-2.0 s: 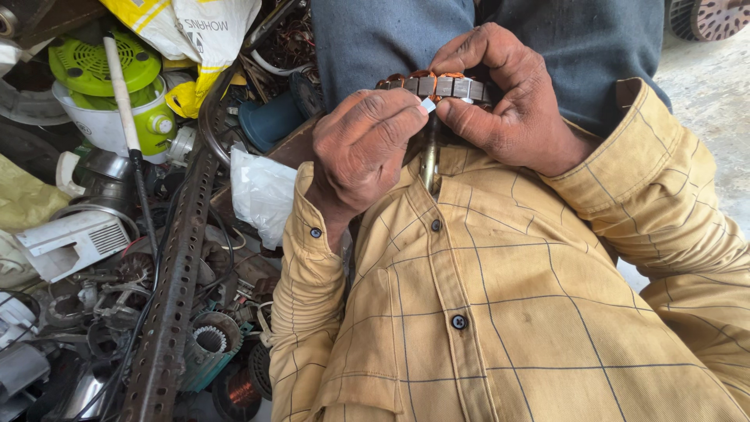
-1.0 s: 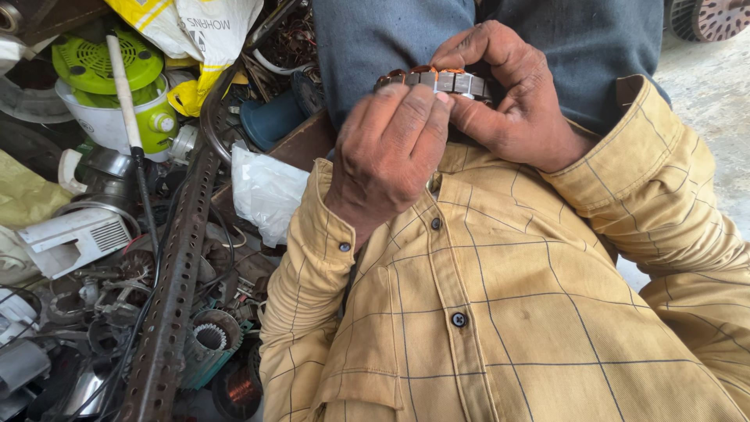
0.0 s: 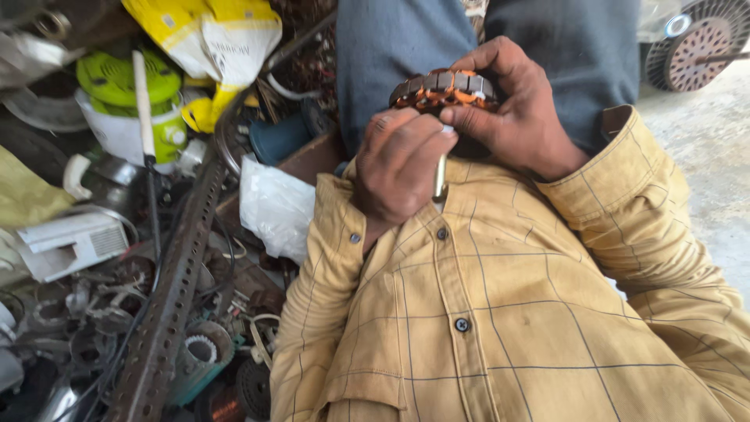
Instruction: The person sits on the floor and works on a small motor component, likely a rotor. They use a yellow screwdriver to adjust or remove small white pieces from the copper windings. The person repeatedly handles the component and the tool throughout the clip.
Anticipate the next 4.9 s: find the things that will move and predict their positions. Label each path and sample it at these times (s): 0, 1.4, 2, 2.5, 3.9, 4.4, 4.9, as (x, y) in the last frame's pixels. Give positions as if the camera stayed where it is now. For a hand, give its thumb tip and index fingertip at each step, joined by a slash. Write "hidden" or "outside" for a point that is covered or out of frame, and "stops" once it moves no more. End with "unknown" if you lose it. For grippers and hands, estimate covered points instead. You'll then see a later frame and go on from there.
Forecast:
copper-wound motor stator with shaft: (443, 91) (430, 118) (436, 112) (433, 122) (436, 138) (436, 159) (438, 113)
small white insulation piece: (448, 130) hidden hidden (432, 128) (436, 148) (436, 156) hidden
left hand: (430, 137)/(433, 126) (422, 140)/(421, 137) (414, 142)/(429, 137) (425, 135)/(427, 130) (431, 149)/(425, 122) (429, 170)/(420, 146) (414, 135)/(430, 118)
right hand: (450, 116)/(463, 76) (460, 129)/(453, 100) (448, 129)/(452, 101) (444, 141)/(449, 113) (439, 158)/(444, 129) (445, 178)/(444, 142) (435, 141)/(433, 98)

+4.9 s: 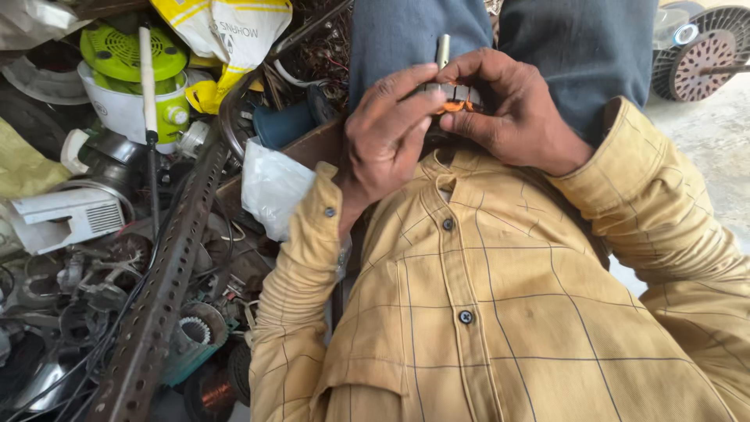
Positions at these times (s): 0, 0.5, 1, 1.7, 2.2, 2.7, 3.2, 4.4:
copper-wound motor stator with shaft: (445, 101) (432, 119) (445, 117) (445, 149) (445, 149) (445, 114) (444, 104) (448, 104)
small white insulation piece: hidden hidden hidden hidden hidden (429, 71) (447, 112) (457, 108)
left hand: (421, 121)/(438, 105) (404, 123)/(421, 111) (422, 116)/(439, 103) (528, 44)/(532, 18) (495, 20)/(497, 24) (419, 77)/(420, 61) (431, 123)/(444, 113) (458, 133)/(456, 115)
right hand: (441, 128)/(441, 85) (463, 122)/(452, 99) (454, 133)/(457, 106) (564, 20)/outside (496, 45)/(505, 40) (471, 127)/(460, 87) (464, 117)/(453, 93) (461, 120)/(459, 96)

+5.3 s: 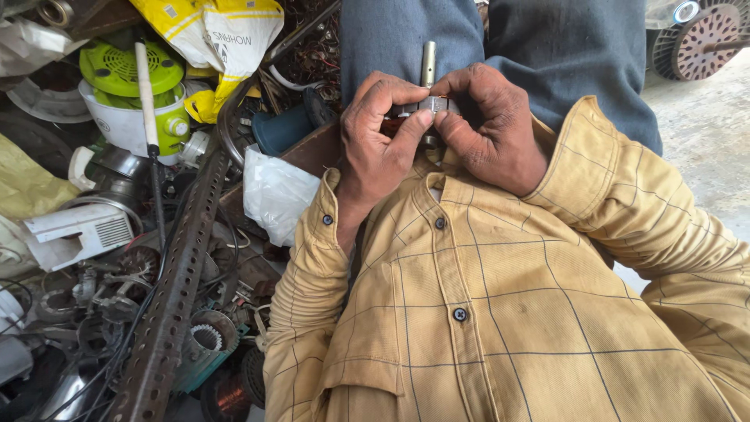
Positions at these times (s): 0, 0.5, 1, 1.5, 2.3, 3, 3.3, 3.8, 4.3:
copper-wound motor stator with shaft: (427, 111) (433, 147) (428, 119) (422, 100) (429, 103) (427, 118) (417, 129) (420, 123) (428, 119)
small white insulation piece: (432, 107) (436, 146) hidden hidden hidden hidden hidden hidden hidden
left hand: (427, 113)/(420, 94) (431, 160)/(418, 136) (405, 121)/(400, 108) (395, 117)/(400, 94) (412, 106)/(418, 101) (378, 82)/(381, 50) outside outside outside
right hand: (441, 116)/(442, 95) (448, 170)/(442, 129) (425, 142)/(415, 97) (424, 132)/(408, 86) (439, 125)/(433, 80) (450, 122)/(446, 91) (443, 125)/(436, 97) (442, 130)/(434, 91) (460, 105)/(459, 64)

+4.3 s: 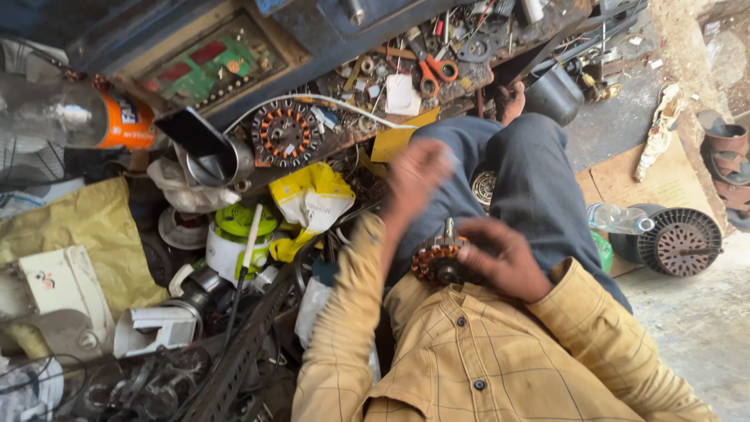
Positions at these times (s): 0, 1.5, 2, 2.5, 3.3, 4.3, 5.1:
copper-wound motor stator with shaft: (445, 258) (451, 246) (452, 249) (449, 251) (452, 246) (440, 275) (443, 258)
small white insulation piece: (449, 158) (453, 246) (454, 248) (453, 250) (456, 245) (443, 281) (442, 260)
left hand: (444, 154)/(444, 152) (446, 256)/(450, 248) (448, 256)/(452, 249) (454, 262)/(454, 250) (452, 247)/(447, 233) (441, 286)/(433, 273) (439, 265)/(432, 254)
right hand: (466, 253)/(464, 231) (463, 256)/(452, 241) (461, 260)/(456, 244) (457, 262)/(457, 245) (459, 254)/(460, 239) (450, 292)/(444, 269) (448, 278)/(444, 254)

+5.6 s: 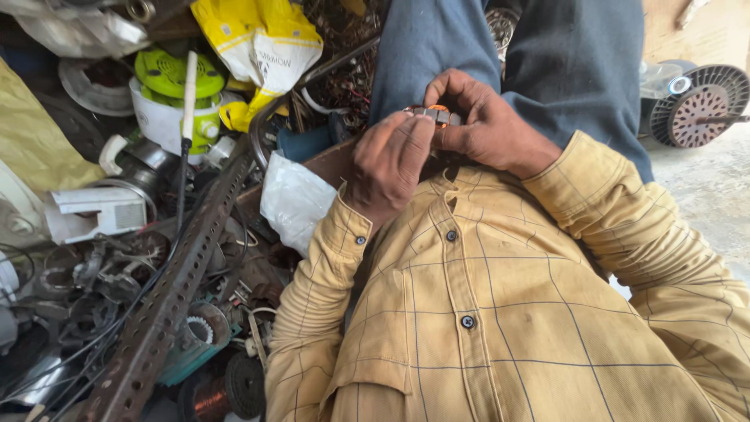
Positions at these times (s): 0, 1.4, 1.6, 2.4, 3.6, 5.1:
copper-wound motor stator with shaft: (434, 118) (428, 167) (425, 157) (436, 152) (434, 114) (448, 111)
yellow screwdriver: hidden hidden outside (388, 109) (427, 172) (359, 140)
right hand: (432, 143)/(429, 111) (451, 183)/(435, 162) (449, 181)/(435, 162) (449, 171)/(442, 149) (436, 135)/(440, 103) (460, 125)/(477, 80)

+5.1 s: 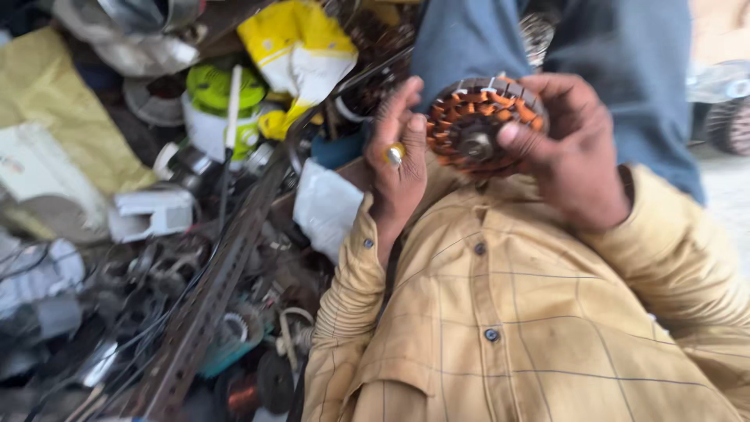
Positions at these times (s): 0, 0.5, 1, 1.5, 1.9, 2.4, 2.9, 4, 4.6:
copper-wound motor stator with shaft: (484, 124) (484, 145) (493, 116) (503, 123) (501, 125) (492, 121) (487, 121) (499, 121) (503, 117)
yellow screwdriver: (395, 154) (461, 70) (419, 110) (472, 91) (488, 93) (413, 117) (450, 170) (445, 152) (445, 145)
left hand: (428, 123)/(428, 90) (478, 84)/(493, 84) (465, 118)/(459, 102) (501, 113)/(493, 100) (499, 122)/(488, 108) (462, 118)/(448, 111) (476, 138)/(468, 134) (478, 138)/(468, 129) (479, 135)/(476, 122)
right hand: (496, 139)/(514, 93) (496, 159)/(495, 123) (502, 138)/(489, 107) (501, 141)/(490, 115) (498, 142)/(489, 115) (498, 137)/(492, 110) (497, 136)/(491, 112) (501, 142)/(496, 105) (501, 137)/(497, 99)

